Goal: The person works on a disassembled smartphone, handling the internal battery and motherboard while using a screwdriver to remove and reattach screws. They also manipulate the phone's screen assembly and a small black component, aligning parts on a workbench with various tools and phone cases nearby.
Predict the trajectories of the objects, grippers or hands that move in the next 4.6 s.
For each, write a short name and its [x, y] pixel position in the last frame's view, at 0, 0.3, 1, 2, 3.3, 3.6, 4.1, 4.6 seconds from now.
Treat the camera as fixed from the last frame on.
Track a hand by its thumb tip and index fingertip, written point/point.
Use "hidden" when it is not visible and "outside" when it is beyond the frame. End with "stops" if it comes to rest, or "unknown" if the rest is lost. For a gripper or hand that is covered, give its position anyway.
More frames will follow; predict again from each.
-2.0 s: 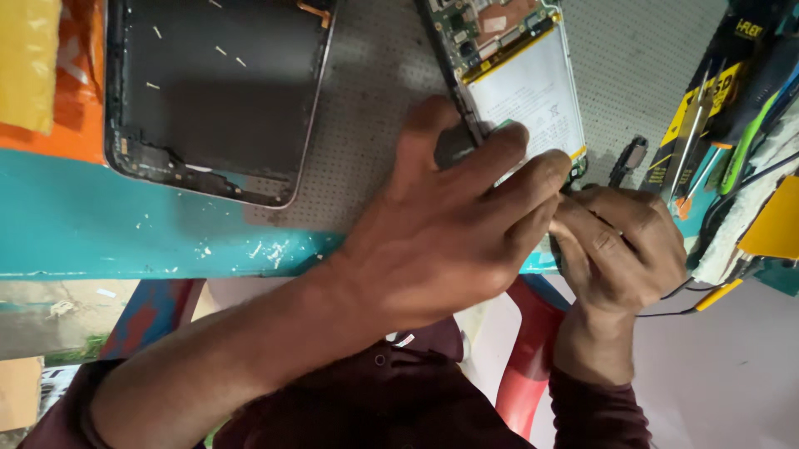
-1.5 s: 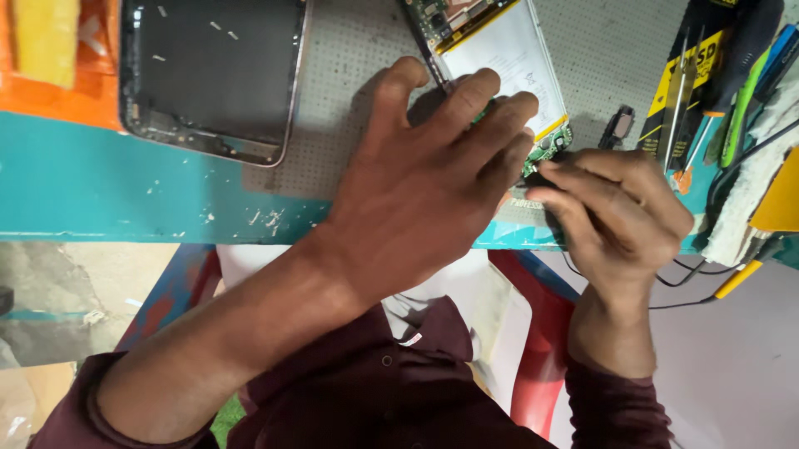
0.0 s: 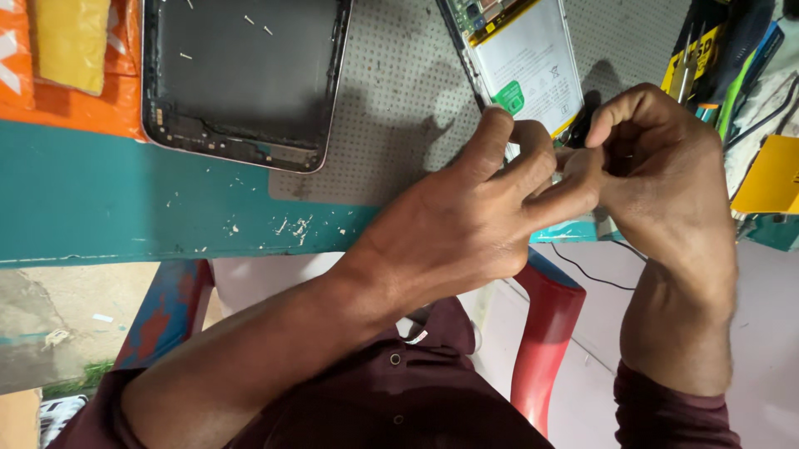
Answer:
left hand: [500, 206]/[491, 196] [494, 206]/[486, 201] [501, 209]/[488, 200] [491, 208]/[480, 203] [480, 213]/[466, 211] [481, 210]/[470, 208] [482, 214]/[465, 211] [521, 196]/[498, 199]

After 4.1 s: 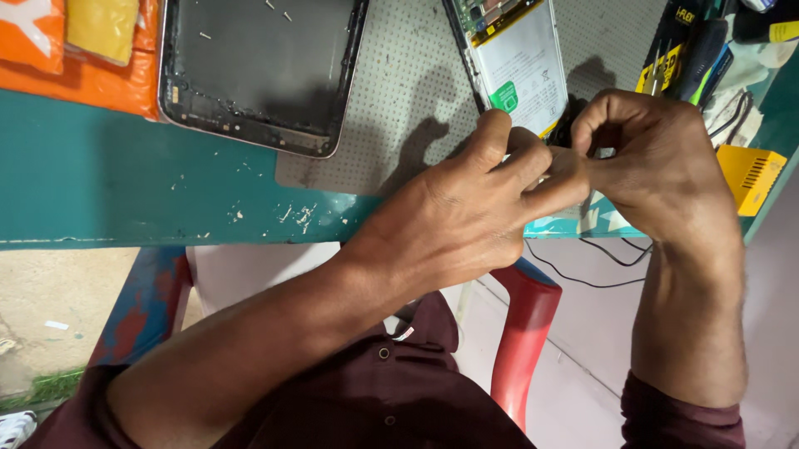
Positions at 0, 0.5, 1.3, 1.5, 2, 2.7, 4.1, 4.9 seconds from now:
opened smartphone with exposed battery: [513, 56] [512, 50] [561, 56] [581, 59] outside [708, 111] [734, 119] [766, 134]
left hand: [478, 210]/[461, 206] [517, 192]/[495, 195] [513, 136]/[582, 57] [525, 140]/[666, 37] outside [777, 72]/[757, 38] [757, 126]/outside [744, 148]/outside
right hand: [558, 164]/[582, 153] [563, 153]/[580, 141] [524, 176]/[655, 105] [548, 177]/[653, 87] outside [705, 70]/[710, 40] [720, 120]/[707, 76] [784, 134]/[742, 87]

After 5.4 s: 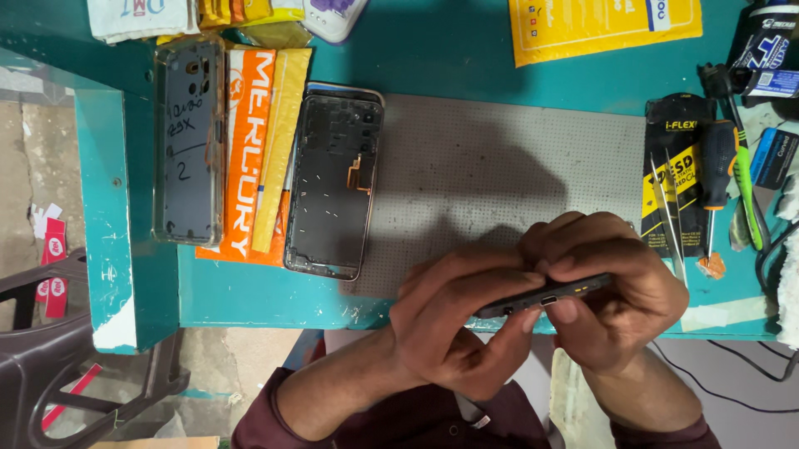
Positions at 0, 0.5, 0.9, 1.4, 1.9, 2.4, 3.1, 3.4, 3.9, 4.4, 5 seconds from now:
opened smartphone with exposed battery: [544, 297] [548, 298] [556, 301] [559, 306] [558, 312] [553, 308] [554, 302] [554, 299] [511, 245] [518, 245] [520, 262]
left hand: [538, 301]/[523, 276] [544, 301]/[525, 277] [556, 306]/[534, 281] [554, 310]/[537, 287] [553, 322]/[535, 296] [545, 313]/[528, 291] [550, 308]/[530, 285] [551, 307]/[530, 283] [502, 236]/[497, 205] [479, 233]/[490, 205] [497, 259]/[490, 225]
right hand: [557, 299]/[565, 261] [559, 301]/[568, 263] [563, 302]/[574, 264] [566, 311]/[568, 274] [567, 312]/[567, 281] [562, 311]/[557, 277] [559, 302]/[562, 270] [558, 296]/[562, 266] [548, 210]/[545, 195] [559, 204]/[559, 181] [570, 239]/[571, 215]

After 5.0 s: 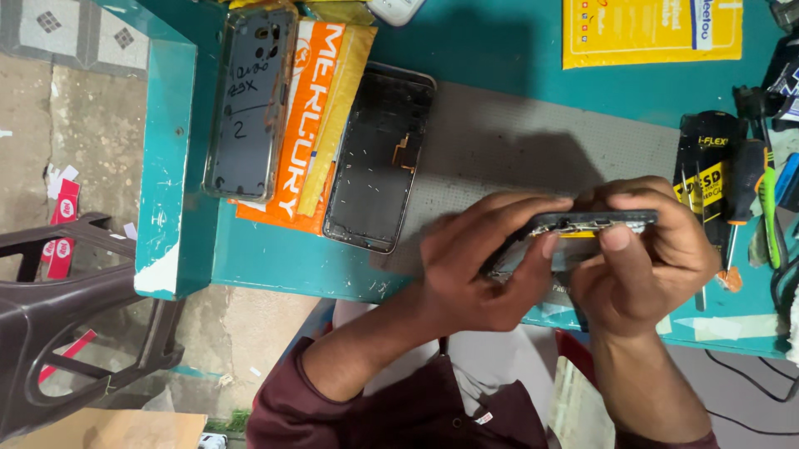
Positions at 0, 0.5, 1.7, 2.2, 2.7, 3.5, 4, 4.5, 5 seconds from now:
opened smartphone with exposed battery: [568, 243] [576, 248] [602, 261] [603, 261] [602, 262] [608, 253] [609, 245] [605, 250] [605, 253]
left hand: [552, 234]/[553, 199] [550, 245]/[555, 203] [554, 256]/[571, 228] [558, 253]/[572, 229] [558, 257]/[571, 226] [563, 242]/[576, 221] stops
right hand: [614, 228]/[614, 207] [618, 240]/[620, 219] [626, 269]/[636, 250] [631, 269]/[640, 249] [623, 272]/[632, 254] [637, 262]/[638, 243] [636, 260]/[635, 232] [626, 259]/[631, 237] [625, 261]/[628, 240]

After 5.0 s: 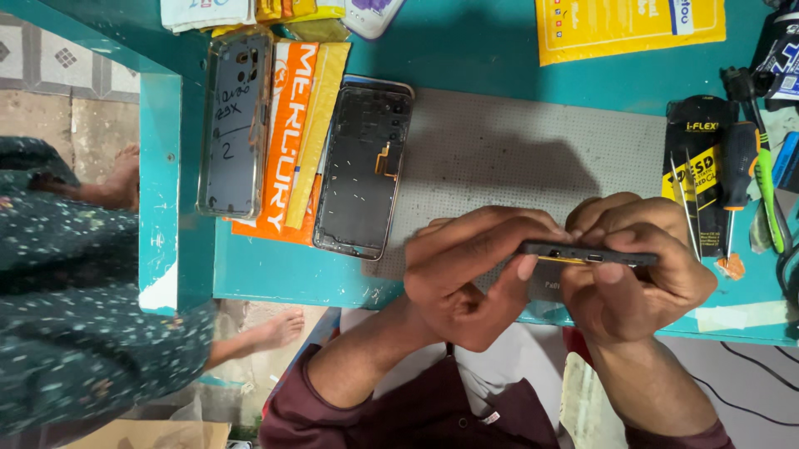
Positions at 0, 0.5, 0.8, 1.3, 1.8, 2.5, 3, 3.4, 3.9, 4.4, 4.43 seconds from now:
opened smartphone with exposed battery: [583, 257] [582, 257] [580, 253] [586, 268] [586, 278] [569, 242] [549, 249] [545, 234] [528, 231] [535, 227] [535, 227]
small black phone component: hidden hidden hidden hidden hidden hidden [661, 247] [651, 256] [688, 246] [646, 252] [644, 250]
left hand: [535, 250]/[549, 226] [540, 248]/[549, 227] [537, 251]/[544, 225] [538, 262]/[545, 243] [540, 276]/[549, 250] [576, 201]/[594, 191] [573, 317]/[607, 216] [552, 282]/[590, 203] [555, 286]/[595, 201] [569, 290]/[615, 213] [566, 291]/[613, 216]
right hand: [607, 263]/[613, 240] [607, 267]/[612, 244] [600, 268]/[606, 236] [597, 268]/[612, 246] [587, 270]/[607, 253] [628, 244]/[638, 217] [626, 295]/[606, 264] [658, 280]/[670, 249] [700, 251]/[718, 247] [649, 272]/[654, 253] [646, 272]/[651, 253]

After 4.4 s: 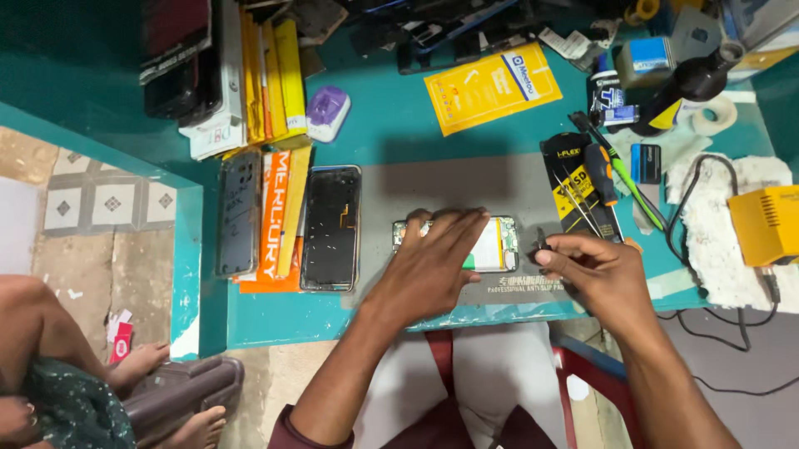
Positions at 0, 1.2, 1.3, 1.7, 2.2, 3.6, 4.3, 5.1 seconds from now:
small black phone component: [539, 246] [485, 246] [482, 248] [489, 251] [493, 253] [474, 239] [477, 242] [500, 248]
green and black toothbrush: [621, 167] [621, 167] [624, 178] [674, 162] [572, 246] [564, 274] [569, 256] [573, 247]
left hand: [479, 278]/[483, 213] [486, 246]/[494, 236] [481, 244]/[486, 233] [487, 255]/[493, 232] [486, 266]/[491, 243] [472, 247]/[474, 231] [476, 252]/[480, 235] [492, 266]/[494, 244]
right hand: [543, 260]/[545, 247] [603, 205]/[622, 190] [624, 203]/[632, 180] [652, 217]/[644, 193] [560, 241]/[541, 225] [555, 262]/[540, 259] [591, 239]/[557, 241] [593, 230]/[559, 232]

